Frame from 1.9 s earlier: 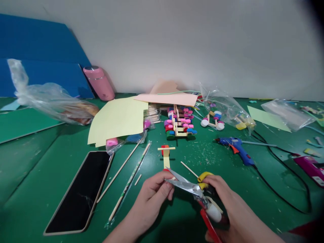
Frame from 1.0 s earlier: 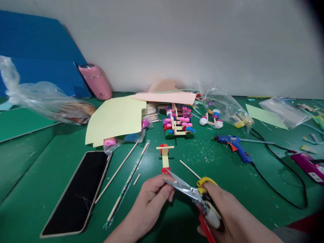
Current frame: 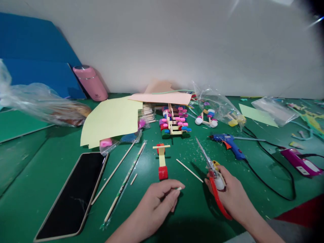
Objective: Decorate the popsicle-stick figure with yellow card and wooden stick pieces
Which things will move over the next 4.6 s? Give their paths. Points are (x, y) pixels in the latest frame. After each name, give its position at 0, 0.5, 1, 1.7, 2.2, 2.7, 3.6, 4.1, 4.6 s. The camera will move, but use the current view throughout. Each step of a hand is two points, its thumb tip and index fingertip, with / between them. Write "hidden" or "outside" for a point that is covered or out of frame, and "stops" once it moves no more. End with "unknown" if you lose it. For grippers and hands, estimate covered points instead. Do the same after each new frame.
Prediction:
scissors with red and yellow handles: (214, 175) (198, 171) (215, 173) (205, 169) (212, 185) (206, 193) (207, 197) (214, 163) (215, 164)
short wooden stick piece: (179, 189) hidden hidden hidden (175, 203) (175, 203) (175, 203) (175, 203) (172, 203)
longer wooden stick: (190, 171) (190, 171) (200, 164) (202, 166) (178, 170) (174, 178) (175, 182) (176, 185) (140, 169)
left hand: (179, 190)/(186, 192) (180, 195)/(183, 193) (200, 172)/(203, 173) (196, 166)/(199, 170) (177, 170)/(182, 174) (174, 179)/(180, 190) (175, 184)/(181, 197) (173, 185)/(181, 180) (143, 169)/(147, 158)
right hand: (208, 179)/(209, 175) (200, 176)/(198, 169) (204, 177)/(205, 171) (191, 174)/(194, 167) (208, 203)/(208, 187) (209, 215)/(206, 192) (206, 219)/(206, 200) (215, 170)/(218, 164) (174, 204)/(170, 199)

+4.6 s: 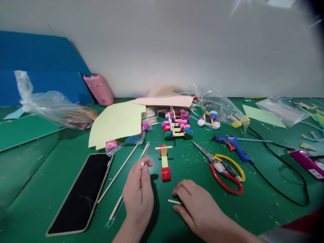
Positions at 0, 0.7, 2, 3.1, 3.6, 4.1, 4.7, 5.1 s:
short wooden stick piece: (174, 202) (185, 169) (172, 161) (176, 164) (176, 163) (179, 166) stops
longer wooden stick: (143, 166) (168, 166) (170, 184) (173, 189) (173, 189) (175, 186) stops
left hand: (146, 168)/(150, 158) (171, 166)/(178, 168) (176, 169)/(178, 183) (179, 174)/(181, 187) (178, 174)/(181, 187) (179, 175)/(185, 179) stops
right hand: (177, 205)/(173, 199) (187, 165)/(182, 165) (173, 166)/(175, 172) (175, 166)/(176, 173) (174, 166)/(177, 173) (177, 161)/(181, 170) stops

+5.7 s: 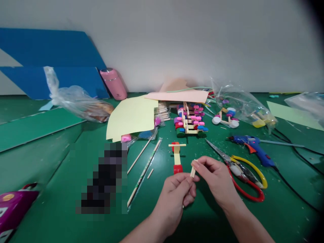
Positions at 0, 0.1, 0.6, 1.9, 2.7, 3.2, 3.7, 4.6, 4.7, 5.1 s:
short wooden stick piece: (193, 171) (195, 171) (214, 172) (198, 166) (197, 168) stops
longer wooden stick: (189, 184) (190, 187) (207, 191) (193, 184) stops
left hand: (193, 176)/(200, 181) (195, 176)/(201, 181) (190, 188)/(195, 196) (197, 174)/(200, 181) (195, 173)/(199, 181) (196, 174)/(198, 182) (195, 174)/(198, 181) (194, 173)/(199, 180) (194, 173)/(199, 180) (196, 173)/(201, 177)
right hand: (192, 163)/(194, 172) (193, 162)/(195, 171) (212, 163)/(214, 170) (196, 158)/(198, 165) (195, 159)/(197, 168) (195, 160)/(197, 168) (195, 160)/(197, 169) (194, 160)/(198, 168) (195, 160)/(197, 169) (195, 157)/(198, 166)

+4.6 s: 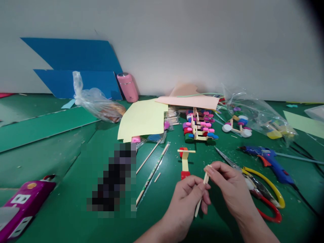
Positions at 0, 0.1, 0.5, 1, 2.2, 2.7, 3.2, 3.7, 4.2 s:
scissors with red and yellow handles: (249, 183) (249, 183) (249, 183) (249, 183) (249, 183) (246, 181) (255, 197) (238, 212) (235, 208)
short wooden stick piece: (207, 177) (208, 177) (206, 175) (205, 175) (219, 180) stops
longer wooden stick: (201, 194) (201, 194) (202, 193) (201, 191) (202, 183) (209, 182) (204, 176) (203, 176) (209, 181)
left hand: (205, 182)/(210, 190) (205, 182)/(210, 190) (207, 182)/(213, 187) (206, 180)/(211, 185) (206, 181)/(211, 186) (210, 185)/(216, 197) (204, 182)/(210, 189) (202, 183)/(209, 186) (205, 188)/(211, 201)
right hand: (206, 167)/(208, 177) (206, 167)/(208, 177) (206, 165)/(209, 175) (205, 165)/(208, 176) (230, 182)/(230, 174) (255, 195)/(257, 185) (252, 213)/(249, 191) outside/(238, 196) (242, 239)/(235, 196)

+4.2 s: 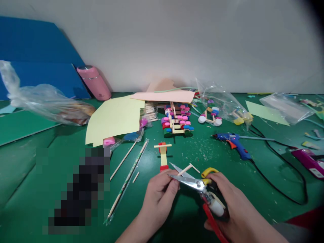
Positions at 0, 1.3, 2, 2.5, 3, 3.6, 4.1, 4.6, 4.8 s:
scissors with red and yellow handles: (206, 191) (206, 198) (205, 194) (206, 197) stops
left hand: (178, 180)/(183, 191) (183, 179)/(184, 187) (182, 176)/(182, 181) (183, 178)/(179, 187) (182, 176)/(179, 184) (179, 175)/(177, 183) stops
right hand: (213, 217)/(206, 180) (208, 209)/(204, 196) (208, 206)/(203, 194) (208, 209)/(205, 201) (207, 210)/(203, 198) (205, 206)/(203, 198) (207, 209)/(204, 200) (206, 205)/(204, 198) (206, 207)/(202, 197)

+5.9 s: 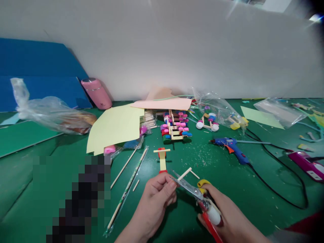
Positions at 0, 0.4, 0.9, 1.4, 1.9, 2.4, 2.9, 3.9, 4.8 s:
scissors with red and yellow handles: (205, 201) (204, 200) (208, 200) (221, 171) stops
longer wooden stick: (181, 177) (181, 176) (179, 177) (186, 181) (185, 191) (183, 194) (182, 194) (177, 193) (153, 176)
left hand: (176, 180)/(174, 190) (177, 181)/(175, 192) (173, 180)/(175, 191) (183, 184)/(186, 190) (180, 194)/(181, 200) (176, 199)/(181, 200) (175, 200)/(179, 203) (171, 199)/(174, 206) (153, 178)/(153, 176)
right hand: (202, 212)/(200, 201) (203, 211)/(203, 204) (205, 213)/(204, 200) (226, 178)/(226, 165) (192, 194)/(183, 188) (188, 196)/(182, 196) (187, 196)/(184, 202) (181, 195)/(178, 202) (186, 180)/(183, 188)

